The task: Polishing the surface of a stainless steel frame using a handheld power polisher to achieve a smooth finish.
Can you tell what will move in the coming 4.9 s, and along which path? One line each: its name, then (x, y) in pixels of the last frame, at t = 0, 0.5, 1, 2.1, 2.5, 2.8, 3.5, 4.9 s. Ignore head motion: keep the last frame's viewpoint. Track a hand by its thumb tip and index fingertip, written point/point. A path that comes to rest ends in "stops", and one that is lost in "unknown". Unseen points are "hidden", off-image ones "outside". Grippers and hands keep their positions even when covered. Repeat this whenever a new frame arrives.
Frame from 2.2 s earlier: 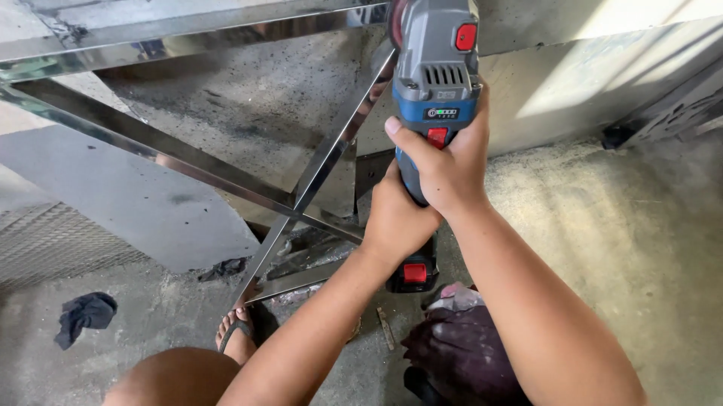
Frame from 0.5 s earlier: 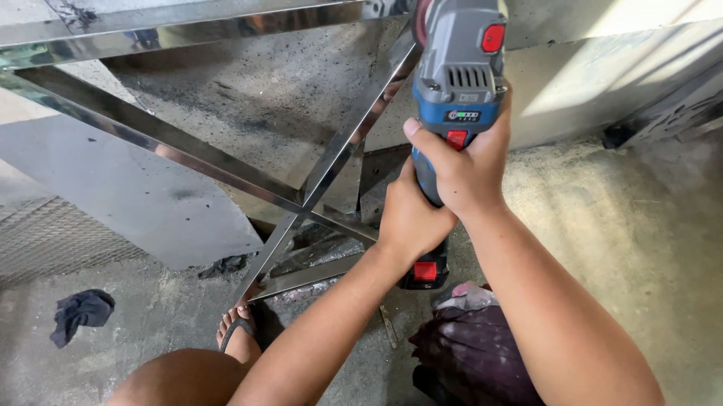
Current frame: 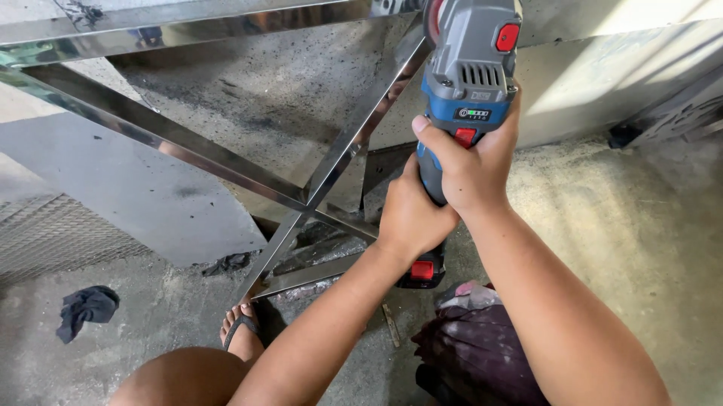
blue and gray cordless polisher: (465, 118) (464, 123) (455, 127) (477, 117) (470, 120) (462, 120) (428, 128) (414, 138)
left hand: (460, 195)/(438, 167) (461, 198)/(439, 166) (467, 193)/(435, 168) (470, 195)/(440, 169) (463, 197)/(440, 171) (461, 198)/(439, 168) (446, 195)/(422, 161) (445, 194)/(419, 164)
right hand: (420, 121)/(471, 81) (420, 124)/(473, 82) (414, 129)/(468, 79) (428, 117)/(480, 86) (424, 122)/(475, 83) (415, 124)/(471, 80) (385, 135)/(436, 69) (372, 148)/(423, 72)

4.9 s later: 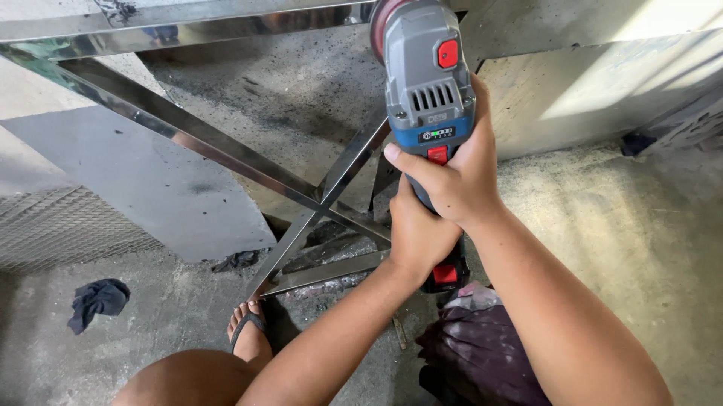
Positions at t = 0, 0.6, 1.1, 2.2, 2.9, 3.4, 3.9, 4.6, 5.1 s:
blue and gray cordless polisher: (434, 140) (430, 142) (449, 140) (436, 147) (438, 148) (452, 147) (444, 147) (474, 141) (486, 138)
left hand: (463, 196)/(437, 166) (461, 195)/(434, 168) (471, 198)/(445, 165) (473, 198)/(444, 171) (472, 199)/(444, 168) (479, 204)/(451, 168) (475, 202)/(445, 173) (489, 207)/(461, 172) (493, 207)/(462, 186)
right hand: (393, 148)/(447, 74) (391, 152)/(444, 73) (407, 149)/(464, 75) (399, 157)/(449, 79) (400, 158)/(450, 84) (411, 157)/(464, 85) (405, 159)/(455, 84) (433, 146)/(483, 89) (440, 141)/(496, 92)

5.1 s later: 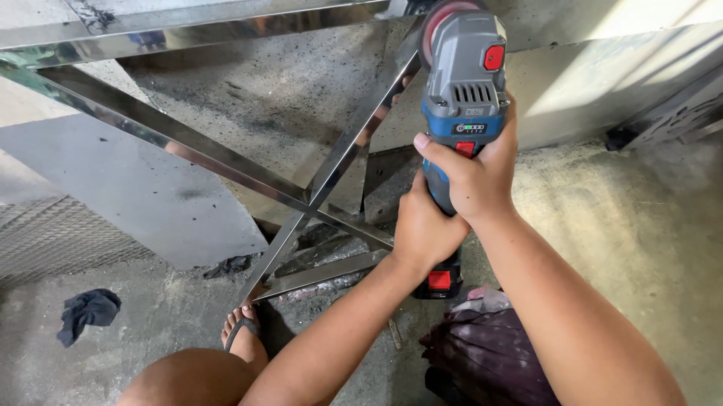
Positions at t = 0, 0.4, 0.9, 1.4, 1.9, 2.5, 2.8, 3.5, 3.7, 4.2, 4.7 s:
blue and gray cordless polisher: (464, 134) (459, 133) (480, 118) (475, 122) (471, 124) (468, 122) (442, 130) (447, 131) (449, 124) (443, 126) (433, 124)
left hand: (474, 201)/(446, 182) (474, 195)/(442, 180) (471, 193)/(442, 174) (469, 192)/(439, 177) (469, 194)/(440, 176) (466, 191)/(437, 173) (452, 192)/(428, 160) (450, 194)/(427, 167) (451, 193)/(430, 167) (451, 193)/(425, 167) (451, 191)/(425, 162)
right hand: (420, 138)/(471, 89) (415, 137)/(465, 91) (429, 118)/(478, 92) (425, 121)/(472, 92) (422, 123)/(474, 93) (418, 122)/(470, 88) (400, 131)/(456, 72) (404, 133)/(454, 81) (404, 124)/(461, 72) (400, 130)/(445, 81) (390, 131)/(436, 74)

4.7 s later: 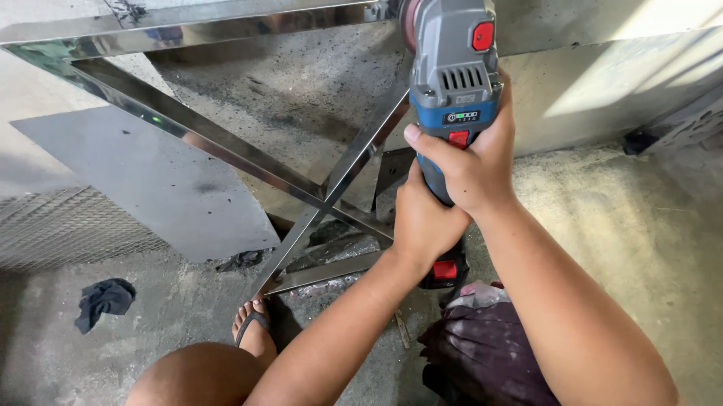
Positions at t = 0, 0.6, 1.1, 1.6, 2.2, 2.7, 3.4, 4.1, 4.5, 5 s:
blue and gray cordless polisher: (455, 123) (444, 126) (447, 124) (469, 120) (506, 101) (513, 97) (535, 97) (519, 99) (534, 97) (525, 94)
left hand: (471, 191)/(444, 162) (466, 189)/(440, 157) (466, 190)/(437, 158) (474, 191)/(450, 164) (488, 183)/(467, 158) (487, 183)/(468, 155) (489, 186)/(467, 162) (487, 187)/(469, 158) (491, 189)/(471, 161) (492, 185)/(470, 154)
right hand: (412, 129)/(461, 72) (401, 136)/(449, 66) (404, 131)/(458, 64) (427, 123)/(475, 78) (462, 99)/(512, 69) (471, 94)/(514, 67) (491, 89)/(534, 72) (475, 95)/(521, 69) (491, 89)/(537, 67) (481, 91)/(527, 65)

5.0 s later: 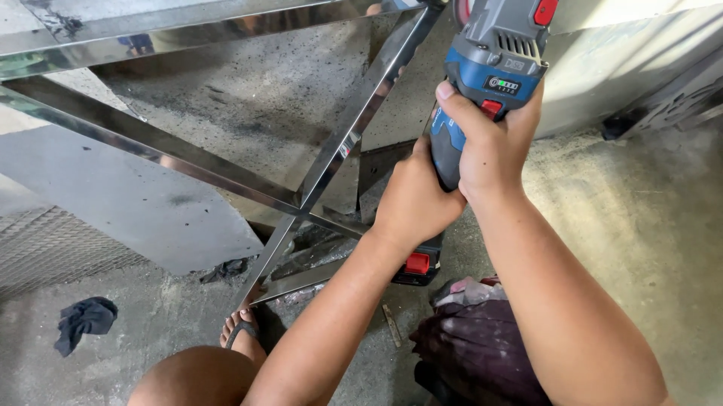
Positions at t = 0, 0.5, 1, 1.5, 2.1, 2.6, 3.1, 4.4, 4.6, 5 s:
blue and gray cordless polisher: (490, 90) (495, 84) (497, 81) (480, 98) (474, 108) (472, 107) (486, 101) (479, 105) stops
right hand: (445, 90)/(489, 61) (449, 83)/(493, 56) (452, 77)/(500, 47) (433, 99)/(483, 67) (430, 109)/(476, 70) (427, 112)/(474, 70) (439, 102)/(486, 69) (434, 107)/(478, 73) stops

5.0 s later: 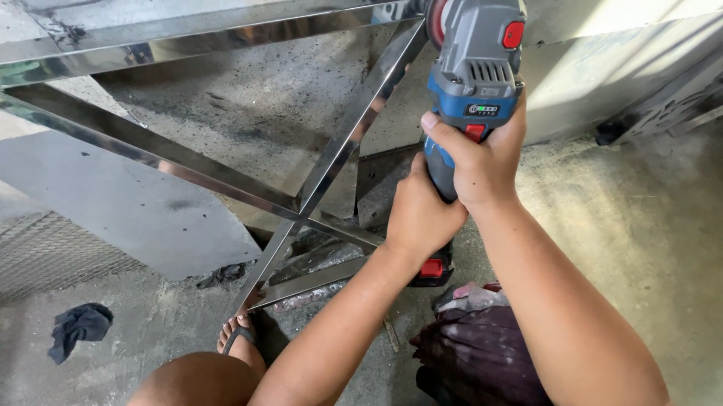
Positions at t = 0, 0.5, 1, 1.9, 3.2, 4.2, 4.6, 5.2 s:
blue and gray cordless polisher: (473, 115) (465, 122) (459, 124) (434, 134) (464, 127) (460, 115) (440, 115) (428, 123)
left hand: (466, 191)/(442, 168) (474, 187)/(442, 172) (469, 192)/(440, 166) (456, 195)/(428, 160) (447, 207)/(421, 180) (446, 223)/(414, 167) (437, 221)/(400, 167) (433, 215)/(397, 174)
right hand: (430, 115)/(474, 79) (420, 126)/(471, 85) (417, 127)/(468, 77) (393, 141)/(448, 71) (422, 118)/(466, 102) (412, 115)/(453, 84) (391, 117)/(434, 82) (377, 123)/(422, 81)

